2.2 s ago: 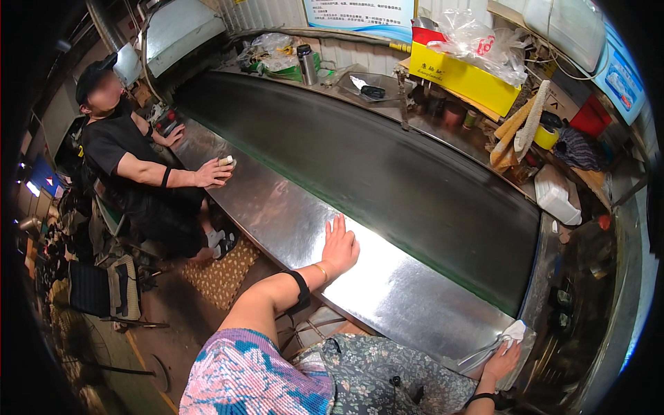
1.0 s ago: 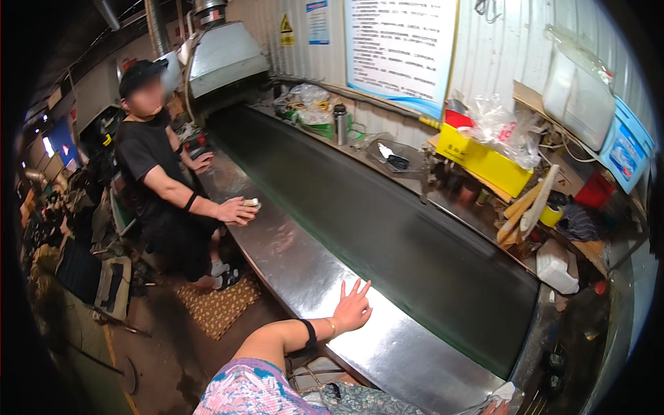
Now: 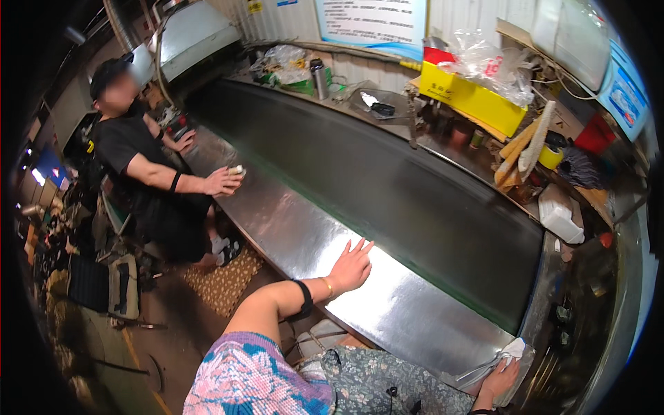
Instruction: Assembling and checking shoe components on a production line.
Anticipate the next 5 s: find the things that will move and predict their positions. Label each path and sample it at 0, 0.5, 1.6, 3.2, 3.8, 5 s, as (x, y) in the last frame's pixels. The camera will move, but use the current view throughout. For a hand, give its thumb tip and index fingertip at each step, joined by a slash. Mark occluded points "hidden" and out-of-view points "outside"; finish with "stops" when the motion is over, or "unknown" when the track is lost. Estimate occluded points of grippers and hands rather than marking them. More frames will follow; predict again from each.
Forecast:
right hand: (506, 362)/(516, 360) (506, 362)/(516, 360) (507, 365)/(517, 363) (523, 376)/(527, 374) (528, 374)/(528, 375) (512, 368)/(518, 370)

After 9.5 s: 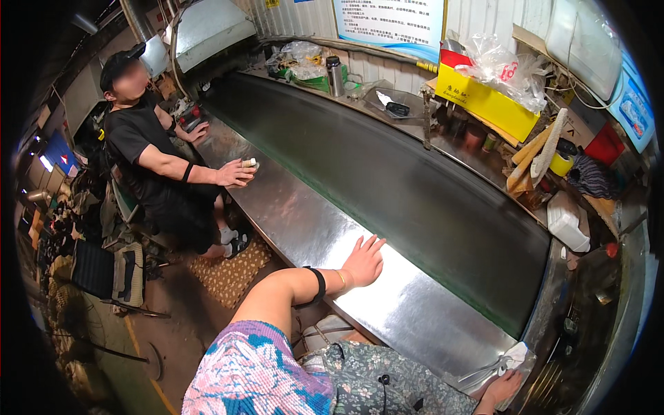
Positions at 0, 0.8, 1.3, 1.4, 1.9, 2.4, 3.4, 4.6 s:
left hand: (381, 263)/(376, 258) (380, 264)/(377, 258) (383, 263)/(390, 247) stops

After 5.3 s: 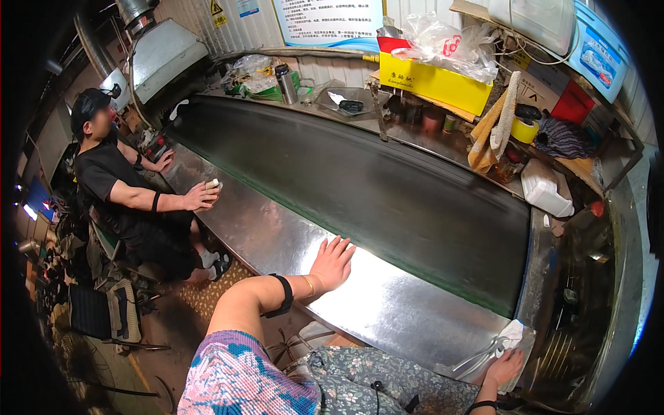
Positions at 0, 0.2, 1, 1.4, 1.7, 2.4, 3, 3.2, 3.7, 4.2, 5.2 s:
right hand: (511, 351)/(519, 351) (511, 351)/(520, 350) (499, 349)/(506, 350) outside outside outside outside outside outside outside outside

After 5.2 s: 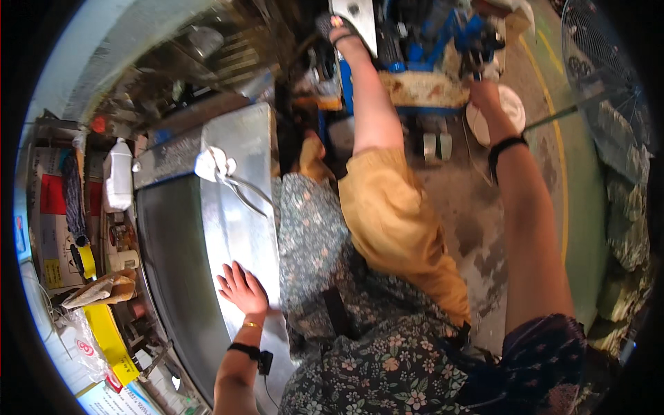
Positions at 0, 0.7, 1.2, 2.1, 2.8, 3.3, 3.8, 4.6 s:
right hand: (466, 79)/(474, 90) (455, 70)/(464, 77) (460, 70)/(465, 79) (460, 67)/(471, 68) (460, 65)/(468, 73) (456, 63)/(466, 65) (462, 66)/(474, 64) (475, 82)/(484, 80)

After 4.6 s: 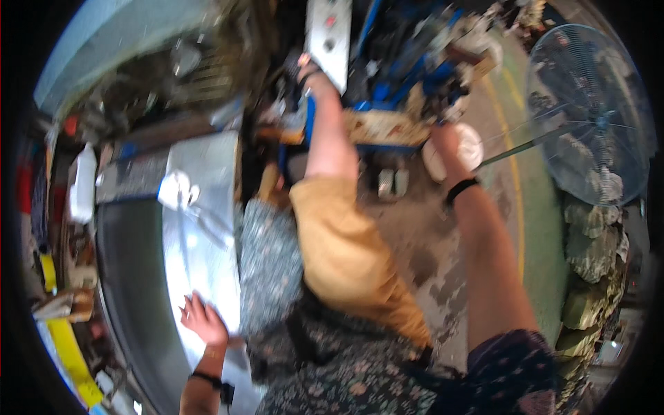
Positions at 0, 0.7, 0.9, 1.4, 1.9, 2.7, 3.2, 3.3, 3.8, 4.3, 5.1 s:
right hand: (433, 122)/(442, 120) (416, 122)/(423, 125) (416, 123)/(422, 125) (416, 126)/(421, 127) (416, 125)/(422, 128) (410, 124)/(417, 124) (415, 125)/(419, 126) stops

